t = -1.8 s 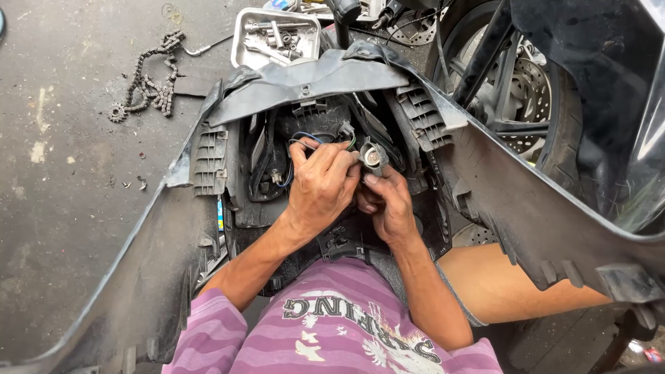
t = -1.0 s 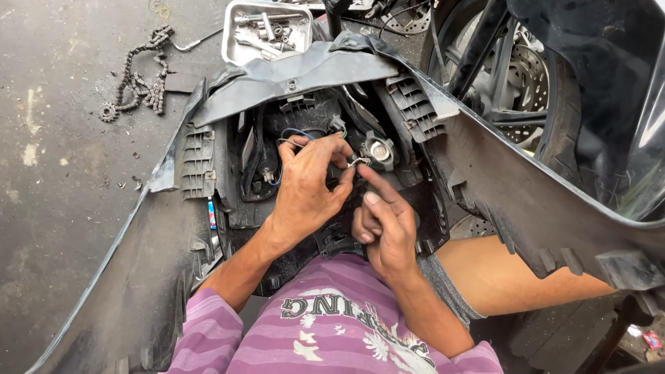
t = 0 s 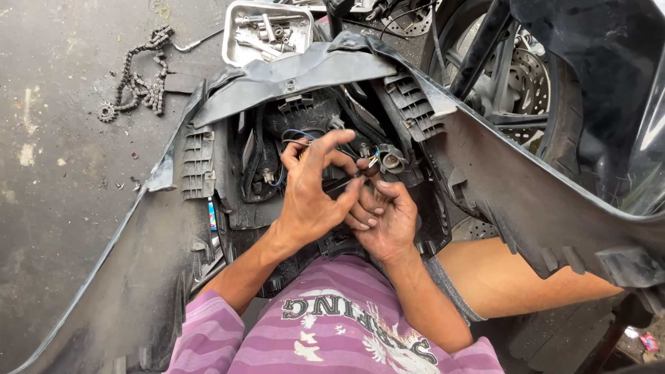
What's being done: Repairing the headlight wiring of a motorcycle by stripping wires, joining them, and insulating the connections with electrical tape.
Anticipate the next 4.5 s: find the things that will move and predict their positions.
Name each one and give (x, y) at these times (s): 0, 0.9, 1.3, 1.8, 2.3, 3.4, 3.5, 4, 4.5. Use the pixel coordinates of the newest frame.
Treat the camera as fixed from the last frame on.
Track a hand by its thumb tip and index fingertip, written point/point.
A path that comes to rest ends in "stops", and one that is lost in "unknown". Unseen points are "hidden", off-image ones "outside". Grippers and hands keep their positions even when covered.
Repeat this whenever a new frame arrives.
grey round bulb socket with wires: (391, 160) (387, 155) (390, 154) (386, 152) (381, 149) (385, 171) (387, 179) (380, 158) (383, 157)
left hand: (359, 182)/(351, 135) (361, 174)/(361, 166) (363, 178)/(362, 168) (356, 166)/(358, 168) (358, 162)/(360, 160) (344, 179)/(355, 154) (345, 177)/(355, 157) (343, 167)/(355, 140) (348, 180)/(353, 155)
right hand: (383, 187)/(360, 162) (362, 188)/(363, 171) (377, 178)/(371, 173) (383, 179)/(372, 186) (384, 177)/(367, 175) (375, 222)/(367, 189) (365, 226)/(357, 181) (402, 212)/(357, 164) (392, 183)/(361, 159)

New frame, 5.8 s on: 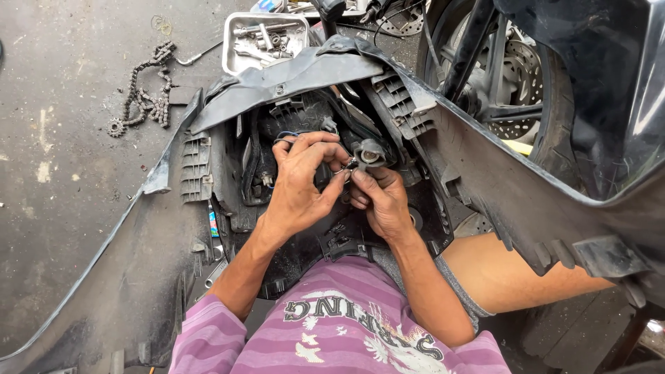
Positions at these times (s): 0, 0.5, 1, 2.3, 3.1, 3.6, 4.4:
grey round bulb socket with wires: (370, 155) (370, 161) (376, 164) (375, 152) (382, 166) (385, 161) (389, 155)
left hand: (345, 171)/(349, 160) (340, 173)/(350, 164) (346, 171)/(354, 168) (355, 165)/(358, 162) (342, 181)/(354, 146) (354, 168)/(347, 118) (362, 194)/(368, 141)
right hand: (354, 170)/(355, 178) (357, 175)/(358, 189) (365, 178)/(359, 191) (365, 191)/(353, 199) (389, 201)/(359, 165) (377, 184)/(355, 169) (378, 174)/(361, 179)

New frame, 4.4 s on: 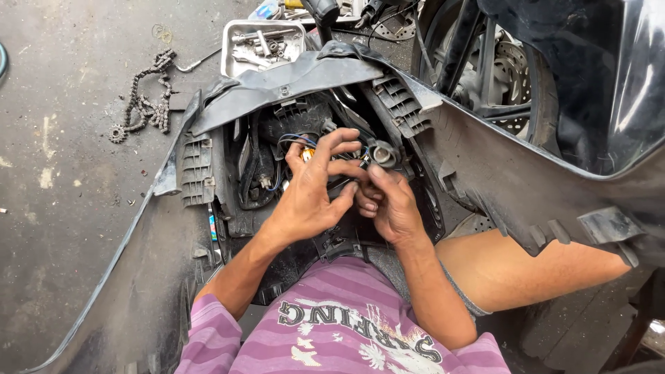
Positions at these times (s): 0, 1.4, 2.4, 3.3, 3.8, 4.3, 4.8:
grey round bulb socket with wires: (381, 154) (372, 144) (378, 149) (375, 149) (381, 156) (385, 156) (379, 141)
left hand: (353, 192)/(358, 140) (349, 158)/(352, 156) (355, 160)/(357, 157) (335, 172)/(345, 134) (349, 171)/(348, 126) (350, 188)/(361, 148) (319, 153)/(346, 147)
right hand: (371, 173)/(354, 178) (360, 171)/(360, 180) (357, 179)/(353, 187) (382, 190)/(354, 161) (370, 175)/(342, 157) (370, 164)/(355, 168) (379, 158)/(361, 155)

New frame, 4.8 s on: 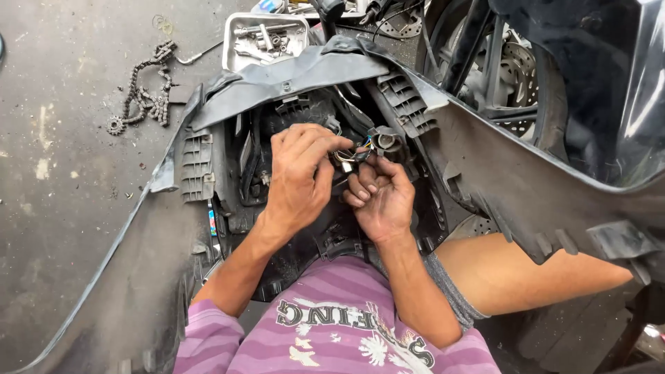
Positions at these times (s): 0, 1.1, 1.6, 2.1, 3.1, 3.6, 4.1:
grey round bulb socket with wires: (384, 140) (385, 148) (372, 153) (374, 151) (371, 145) (367, 140) (358, 140)
left hand: (325, 152)/(352, 146) (294, 149)/(297, 145) (207, 120)/(177, 119) (250, 112)/(134, 85) (350, 162)/(353, 164) (358, 175)/(355, 177) (349, 165)/(347, 159)
right hand: (384, 158)/(365, 154) (374, 163)/(373, 181) (357, 168)/(363, 188) (357, 168)/(366, 187) (361, 158)/(363, 179) (363, 161)/(359, 161) (356, 163)/(353, 165)

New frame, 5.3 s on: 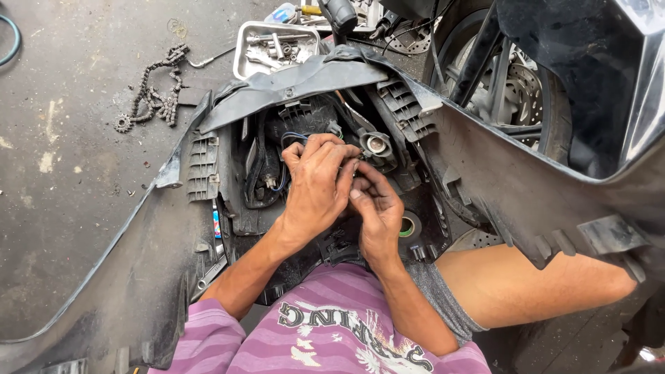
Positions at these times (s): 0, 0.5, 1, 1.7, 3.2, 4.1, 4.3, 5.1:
grey round bulb socket with wires: (377, 144) (386, 153) (388, 153) (386, 161) (377, 146) (375, 152) stops
roll of black electrical tape: (407, 225) (407, 225) (407, 225) hidden hidden (400, 222) (398, 207) (386, 206)
left hand: (354, 160)/(359, 153) (351, 176)/(358, 133) (351, 174)/(358, 137) (354, 168)/(365, 157) (353, 159)/(361, 157) (352, 165)/(365, 147) (379, 218)/(389, 183) (368, 185)/(370, 188)
right hand: (354, 190)/(357, 165) (380, 172)/(360, 164) (361, 166)/(354, 159) (376, 173)/(360, 173) (380, 161)/(392, 142) (399, 243)/(398, 230) (395, 228)/(394, 216) (376, 208)/(384, 204)

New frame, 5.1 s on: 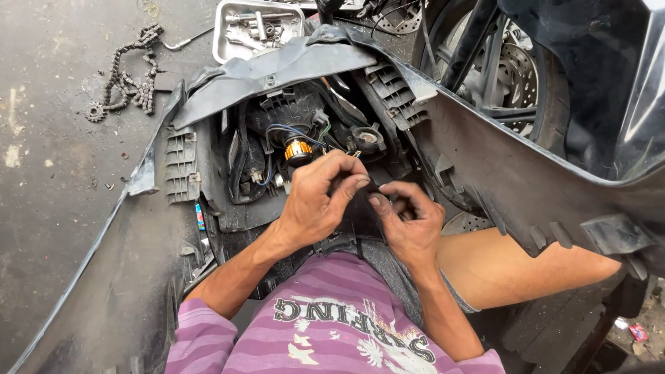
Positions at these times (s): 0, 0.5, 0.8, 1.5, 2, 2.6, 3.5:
grey round bulb socket with wires: (366, 139) (366, 139) (366, 139) (366, 139) (366, 139) (366, 139) (349, 143)
roll of black electrical tape: (382, 194) (407, 229) (429, 279) (388, 201) hidden hidden (387, 208)
short strip of black tape: hidden hidden (400, 245) (318, 158) (372, 179) (373, 163) (340, 163)
left hand: (364, 174)/(366, 177) (386, 245)/(400, 204) (385, 292)/(400, 295) (308, 173)/(333, 162) (354, 208)/(381, 174) (339, 170)/(350, 154) (324, 176)/(333, 162)
right hand: (371, 196)/(379, 192) (391, 223)/(393, 225) (392, 285)/(400, 291) (363, 218)/(369, 193) (379, 191)/(367, 168) (374, 172)/(370, 170) (344, 170)/(342, 176)

